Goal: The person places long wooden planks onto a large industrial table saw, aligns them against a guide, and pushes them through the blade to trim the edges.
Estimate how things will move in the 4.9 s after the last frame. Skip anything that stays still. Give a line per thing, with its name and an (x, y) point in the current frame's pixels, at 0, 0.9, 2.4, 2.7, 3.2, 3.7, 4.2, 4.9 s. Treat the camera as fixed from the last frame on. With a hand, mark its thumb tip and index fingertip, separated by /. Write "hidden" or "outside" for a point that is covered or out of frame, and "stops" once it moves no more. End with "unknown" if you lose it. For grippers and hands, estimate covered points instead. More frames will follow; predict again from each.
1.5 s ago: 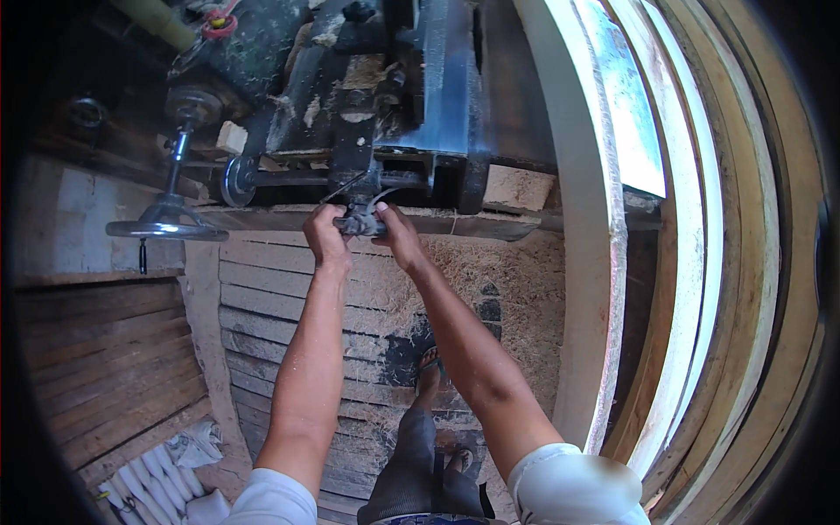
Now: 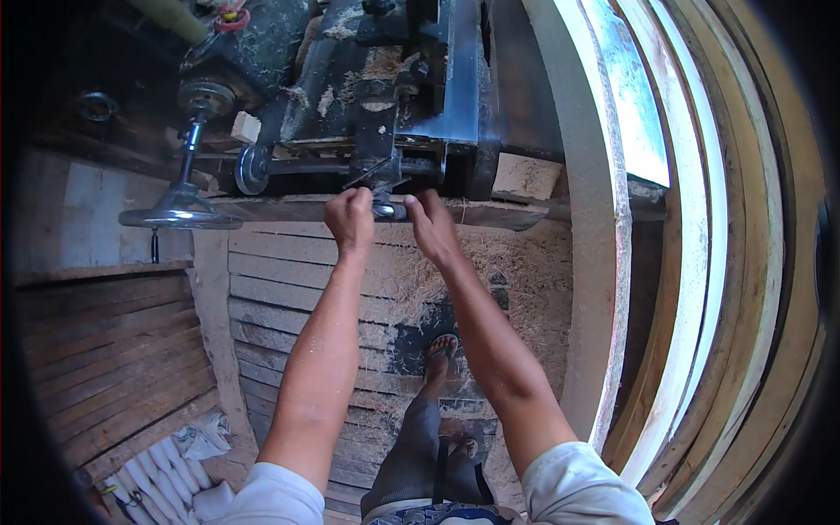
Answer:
long pale plank with a dark knot: (598, 210) (598, 210) (598, 210) (598, 215) (544, 428) outside outside outside
small metal fence handwheel: (382, 210) (380, 195) (404, 220) (398, 211) (398, 211) (398, 211) hidden hidden
black metal saw guide fence: (391, 72) (391, 127) (421, 63) stops
left hand: (364, 191)/(369, 198) (357, 167)/(369, 174) (394, 163)/(388, 142) (442, 376)/(422, 356) outside outside outside outside
right hand: (416, 193)/(419, 208) (393, 184)/(394, 173) (380, 251)/(418, 227) (556, 509)/(577, 491) outside/(505, 519) outside outside outside

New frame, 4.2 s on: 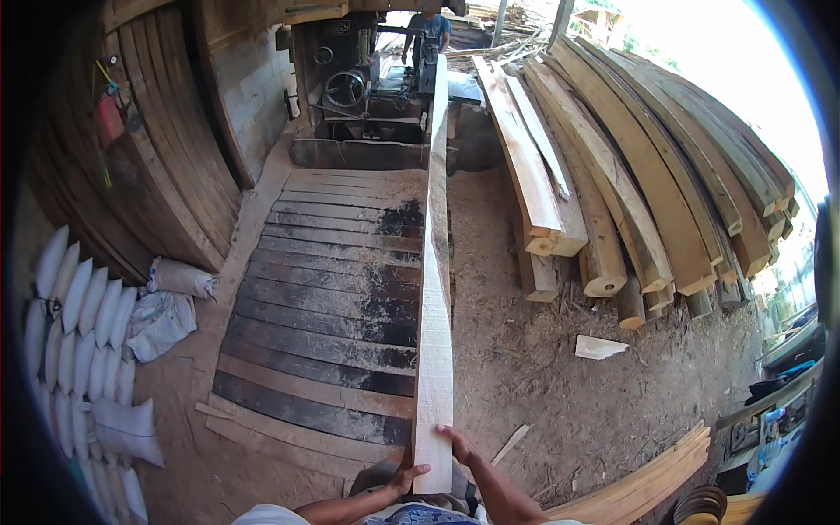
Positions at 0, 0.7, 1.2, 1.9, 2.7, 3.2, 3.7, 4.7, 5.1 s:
long pale plank with a dark knot: (436, 249) (376, 430) (384, 465) (373, 392) (387, 265) (404, 193) (414, 142) (423, 108) (423, 92)
left hand: (428, 468)/(427, 450) outside outside outside (369, 514)/(365, 475) (381, 402)/(378, 373) (397, 272)/(392, 266) (418, 142)/(411, 150) (420, 115)/(416, 126)
right hand: (440, 426)/(431, 426) outside/(380, 506) outside outside/(383, 505) (391, 403)/(391, 391) (405, 295)/(403, 295) (415, 207)/(413, 214) (431, 125)/(424, 137) (433, 129)/(432, 132)

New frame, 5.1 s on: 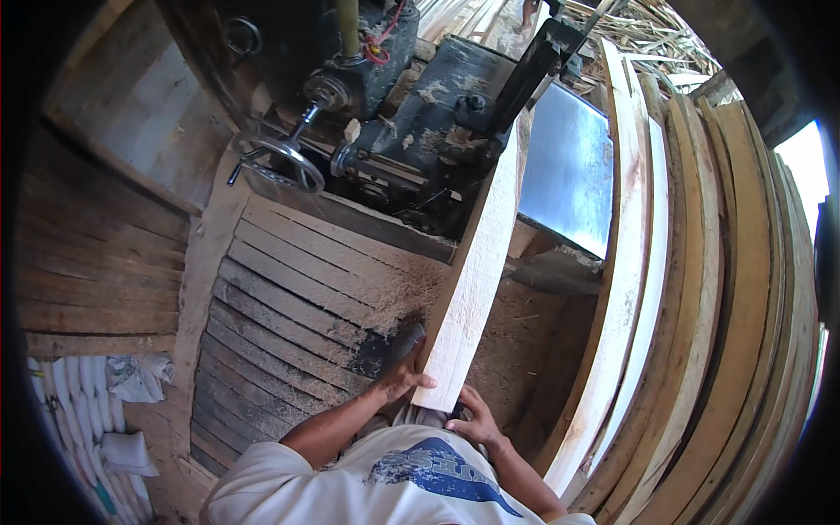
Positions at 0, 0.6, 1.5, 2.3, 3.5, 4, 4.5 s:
long pale plank with a dark knot: (490, 230) (515, 168) (540, 248) stops
small metal fence handwheel: (415, 220) (415, 220) (415, 220) (415, 220) (415, 220) (415, 220) (389, 215)
black metal saw guide fence: (470, 144) (470, 144) (470, 144) (470, 144) (470, 144) (470, 144) (433, 133)
left hand: (433, 387)/(432, 337) (470, 220)/(456, 218) (355, 369)/(344, 369) (404, 374)/(395, 375) (439, 282)/(421, 272) (430, 182)/(410, 180) (399, 230)/(402, 223)
right hand: (448, 419)/(454, 382) (507, 242)/(506, 245) (522, 405)/(518, 405) (540, 312)/(566, 308) (457, 506)/(456, 505) (464, 384)/(458, 390) (475, 227)/(470, 227)

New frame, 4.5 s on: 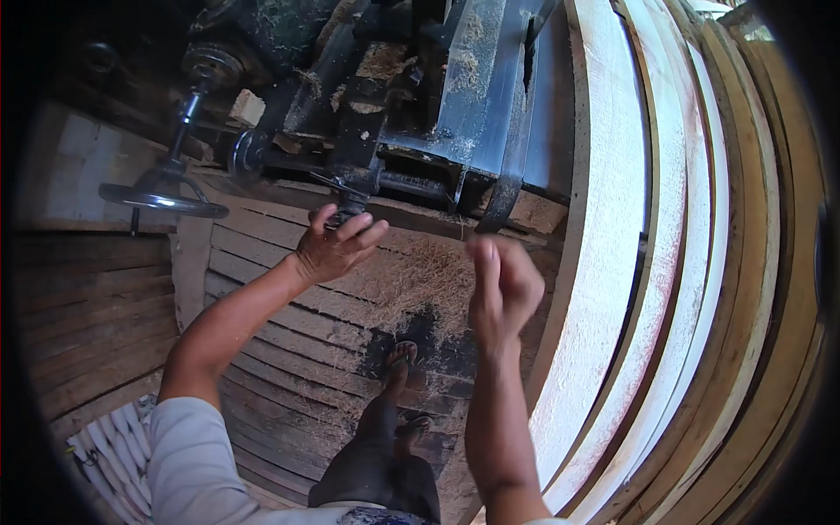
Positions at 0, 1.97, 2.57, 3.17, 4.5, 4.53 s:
long pale plank with a dark knot: (606, 223) (606, 223) (606, 223) (606, 223) outside outside
small metal fence handwheel: (346, 220) (373, 203) (376, 212) (362, 203) stops
black metal saw guide fence: (394, 68) (407, 83) (415, 76) stops
left hand: (368, 237)/(369, 231) (352, 176)/(358, 182) (374, 176)/(360, 174) (378, 420)/(367, 411) outside outside
right hand: (489, 240)/(481, 238) (357, 211)/(388, 205) (358, 217)/(389, 215) outside outside outside

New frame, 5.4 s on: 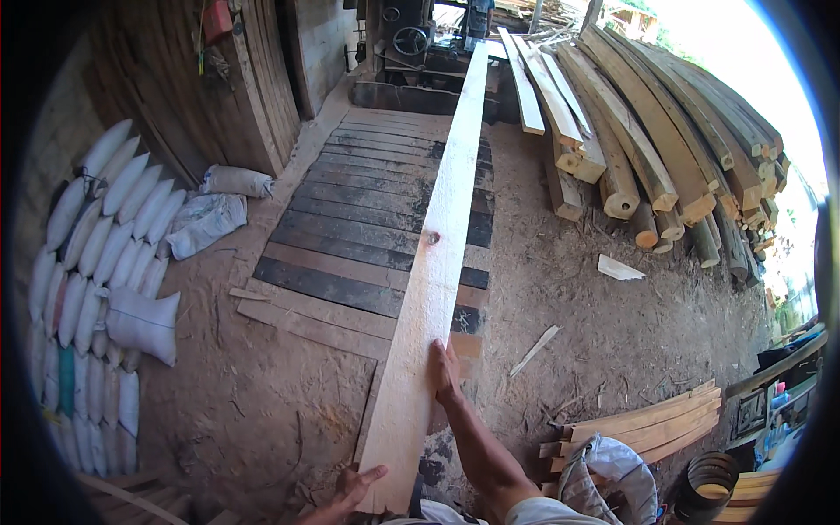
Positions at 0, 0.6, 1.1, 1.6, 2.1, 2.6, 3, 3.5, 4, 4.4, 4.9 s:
long pale plank with a dark knot: (444, 230) (446, 219) (453, 175) (459, 133) (465, 92) (471, 65) (473, 49) (473, 38) (475, 38) (477, 40) (479, 31)
left hand: (382, 472)/(374, 471) (400, 465)/(392, 454) (414, 406)/(404, 401) (433, 299)/(422, 308) (454, 189)/(444, 202) (464, 131)/(458, 140) (468, 100)/(464, 108) (473, 78)/(471, 88) (466, 57)/(467, 63) (481, 77)/(481, 81) (493, 80)/(490, 86)
right hand: (439, 341)/(439, 330) (443, 340)/(447, 329) (456, 270)/(456, 267) (466, 207)/(465, 212) (474, 142)/(472, 148) (478, 103)/(477, 109) (480, 84)/(479, 89) (483, 83)/(483, 85) (483, 65)/(484, 69) (485, 59)/(484, 64) (536, 93)/(539, 98)

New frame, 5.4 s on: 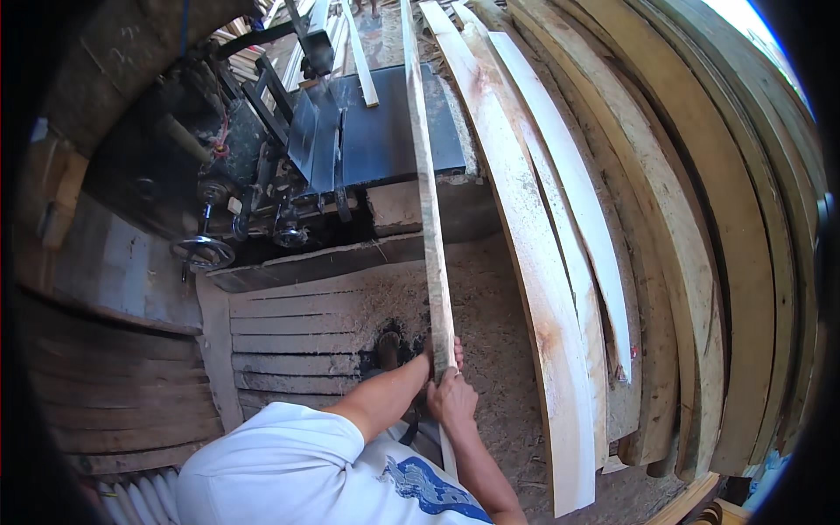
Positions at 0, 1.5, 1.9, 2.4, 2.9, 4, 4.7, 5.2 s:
long pale plank with a reddish bark edge: (430, 223) (452, 222) (418, 169) (418, 169) (418, 169) (418, 169) (437, 199) (414, 263)
small metal fence handwheel: (290, 236) (290, 236) (309, 242) (302, 235) (306, 237) (302, 236) stops
black metal saw guide fence: (286, 177) (286, 177) (302, 167) (295, 164) (292, 188) (300, 166) stops
left hand: (439, 320)/(458, 341) (309, 214)/(303, 221) (282, 237)/(302, 241) (316, 240)/(301, 233) (302, 228)/(301, 234) (290, 227)/(297, 233) (295, 270)/(287, 265) (374, 411)/(370, 404)
right hand: (435, 385)/(455, 374) (459, 254)/(471, 269) (390, 249)/(391, 244) (324, 180)/(328, 166) (320, 230)/(314, 234) (298, 236)/(321, 235) (431, 258)/(453, 248) (436, 415)/(442, 423)

